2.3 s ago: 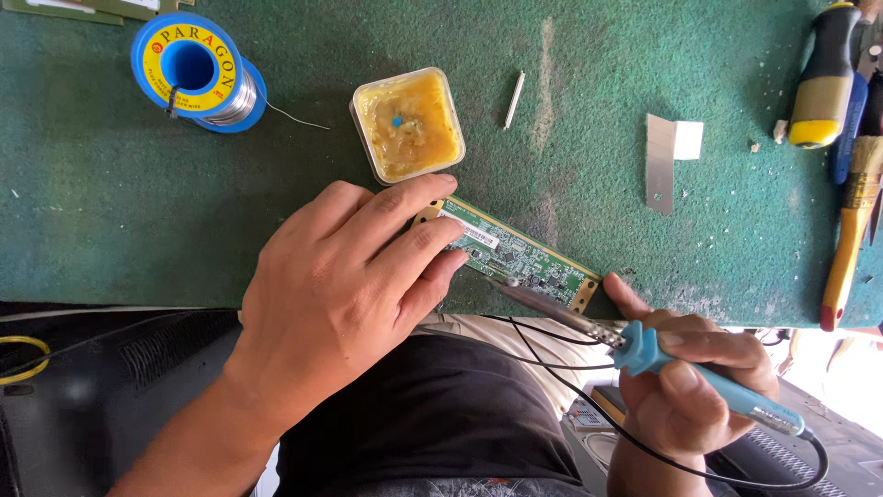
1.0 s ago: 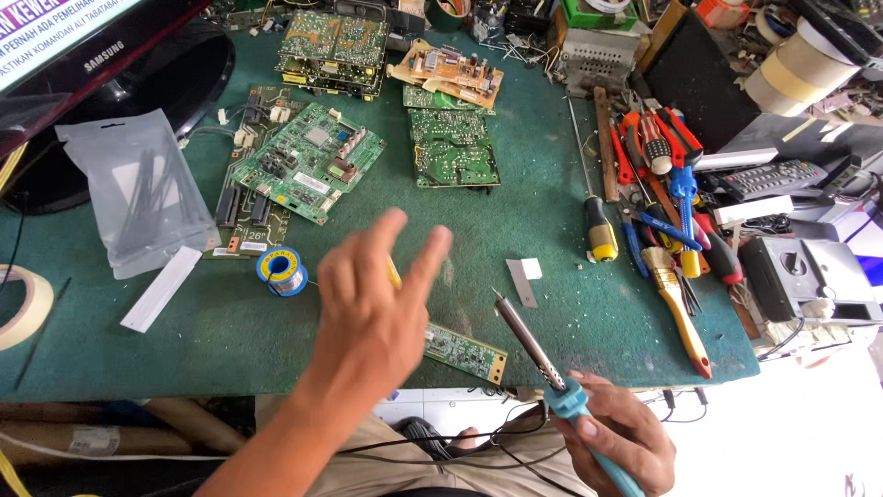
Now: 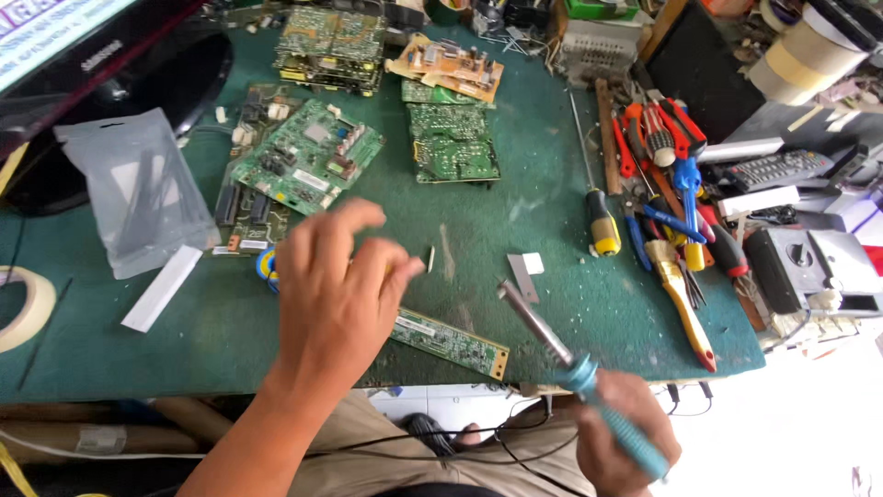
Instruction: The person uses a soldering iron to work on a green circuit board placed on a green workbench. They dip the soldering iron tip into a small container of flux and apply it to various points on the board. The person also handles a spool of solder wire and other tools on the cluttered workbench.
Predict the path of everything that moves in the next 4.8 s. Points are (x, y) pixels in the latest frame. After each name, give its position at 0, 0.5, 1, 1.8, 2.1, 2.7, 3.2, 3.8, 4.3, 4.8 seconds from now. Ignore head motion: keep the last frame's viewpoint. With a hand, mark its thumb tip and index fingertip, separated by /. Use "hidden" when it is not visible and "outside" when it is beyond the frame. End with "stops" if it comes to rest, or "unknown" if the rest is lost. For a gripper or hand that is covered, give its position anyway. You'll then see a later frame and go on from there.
light blue soldering iron: (579, 376) (581, 353) (568, 347) (570, 371) (547, 375) (531, 374) stops
left hand: (398, 249)/(390, 250) (427, 280)/(489, 295) (432, 285)/(461, 269) (393, 312)/(385, 305) (394, 310)/(390, 297) (397, 311)/(399, 301) (398, 318)/(402, 312) stops
right hand: (567, 400)/(541, 381) (614, 366)/(605, 382) (590, 372)/(591, 353) (586, 384)/(608, 373) (566, 385)/(574, 372) (550, 381)/(553, 375) (552, 382)/(556, 377) (546, 380)/(549, 376) stops

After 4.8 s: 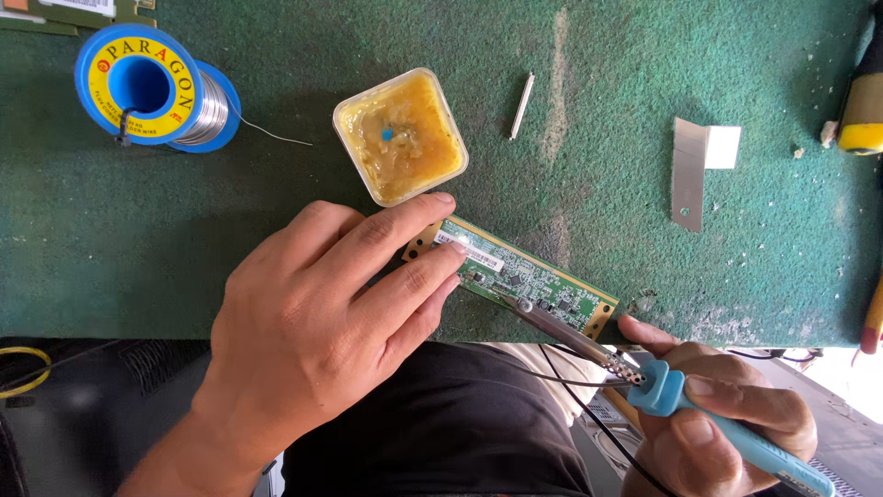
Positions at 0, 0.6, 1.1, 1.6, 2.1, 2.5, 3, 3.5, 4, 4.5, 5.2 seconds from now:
light blue soldering iron: (654, 387) (655, 385) (654, 387) (653, 385) (654, 385) (654, 384) (654, 385) (741, 400) (797, 410) (663, 385) (647, 422)
narrow green circuit board: (512, 276) (511, 277) (511, 276) (510, 276) (510, 277) (511, 276) (511, 277) (511, 279) (518, 259) (547, 335) (567, 360)
left hand: (446, 266)/(451, 252) (442, 263)/(451, 254) (445, 264)/(454, 251) (443, 264)/(452, 251) (445, 264)/(454, 251) (445, 263)/(454, 249) (444, 262)/(454, 249) (452, 261)/(449, 257) (486, 326)/(444, 311) outside/(460, 416) (515, 412)/(673, 447)
right hand: (694, 413)/(701, 405) (697, 412)/(702, 405) (696, 415)/(696, 404) (691, 405)/(693, 397) (696, 409)/(696, 400) (700, 417)/(699, 401) (697, 408)/(700, 397) (781, 423)/(766, 404) (874, 481)/(856, 444) (703, 394)/(643, 384) (629, 448)/(685, 485)

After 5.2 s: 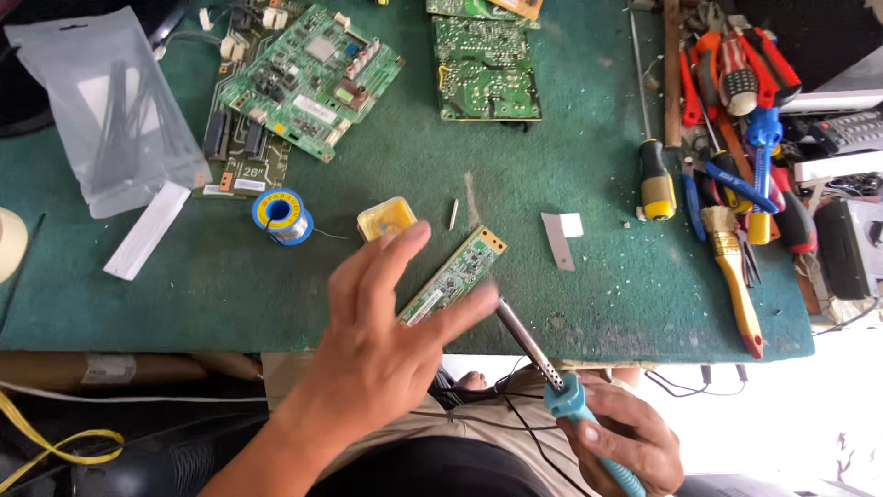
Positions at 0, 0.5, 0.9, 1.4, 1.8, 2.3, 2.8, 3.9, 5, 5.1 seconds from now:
light blue soldering iron: (564, 395) (676, 414) (599, 382) (586, 362) (552, 357) (546, 352) (543, 356) stops
narrow green circuit board: (451, 279) (451, 286) (458, 291) (453, 296) (444, 290) (445, 293) (447, 296) (453, 302) (458, 305) (458, 306)
left hand: (441, 324)/(493, 302) (427, 324)/(422, 285) (421, 303)/(429, 277) (405, 292)/(417, 293) (392, 279)/(405, 293) stops
right hand: (564, 427)/(591, 427) (726, 434)/(721, 462) (623, 405)/(635, 387) (599, 379)/(616, 359) (570, 372)/(578, 361) (560, 368)/(565, 356) stops

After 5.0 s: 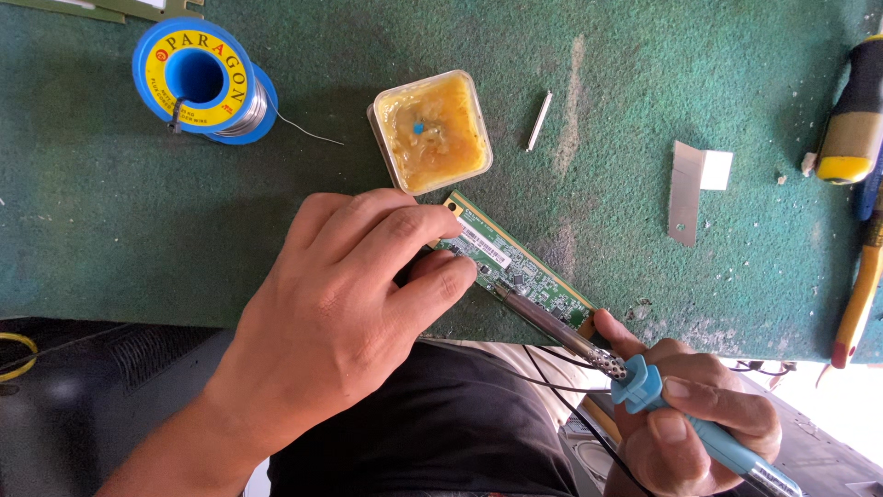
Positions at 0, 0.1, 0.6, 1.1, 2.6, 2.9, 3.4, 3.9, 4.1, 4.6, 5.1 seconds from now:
light blue soldering iron: (636, 382) (633, 386) (638, 380) (637, 381) (749, 393) (711, 435) (701, 448) (752, 415) (752, 372) (718, 353) (735, 393)
left hand: (432, 242)/(444, 274) (432, 241)/(448, 271) (435, 238)/(447, 271) (436, 239)/(448, 275) (498, 313)/(439, 308) (565, 455)/(481, 410) (517, 308)/(708, 269) (714, 414)/(589, 373) (664, 370)/(796, 418) (705, 339)/(635, 321) (510, 224)/(580, 166)
right hand: (666, 416)/(670, 403) (668, 422)/(676, 406) (667, 417)/(676, 400) (666, 419)/(676, 404) outside/(792, 443) (686, 474)/(750, 489) (671, 462)/outside (726, 474)/(775, 445) (781, 427)/(783, 404) (759, 395)/(740, 383) (740, 445)/(771, 410)

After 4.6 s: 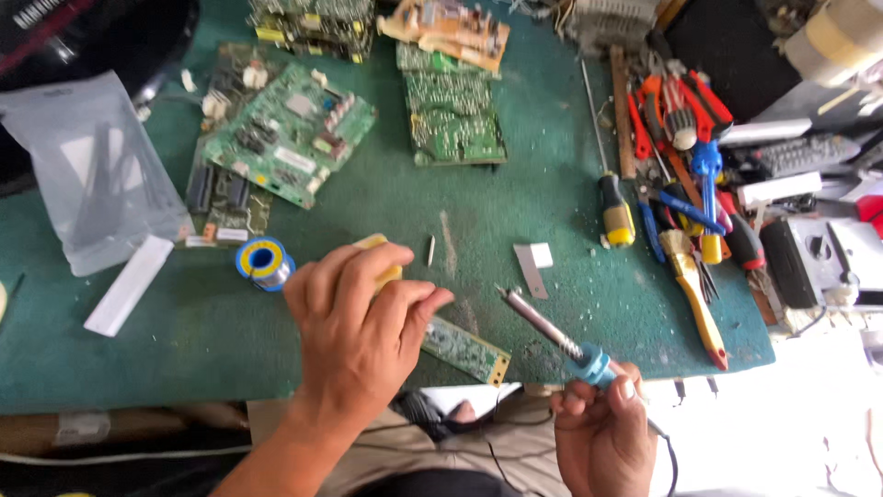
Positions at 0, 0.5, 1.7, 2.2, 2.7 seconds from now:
light blue soldering iron: (590, 364) (581, 372) (522, 379) stops
left hand: (434, 281)/(422, 288) (385, 275)/(394, 246) (387, 324)/(387, 321) stops
right hand: (625, 385)/(614, 383) (597, 405)/(607, 377) (537, 395)/(545, 382) (543, 397)/(544, 388) (545, 394)/(544, 383)

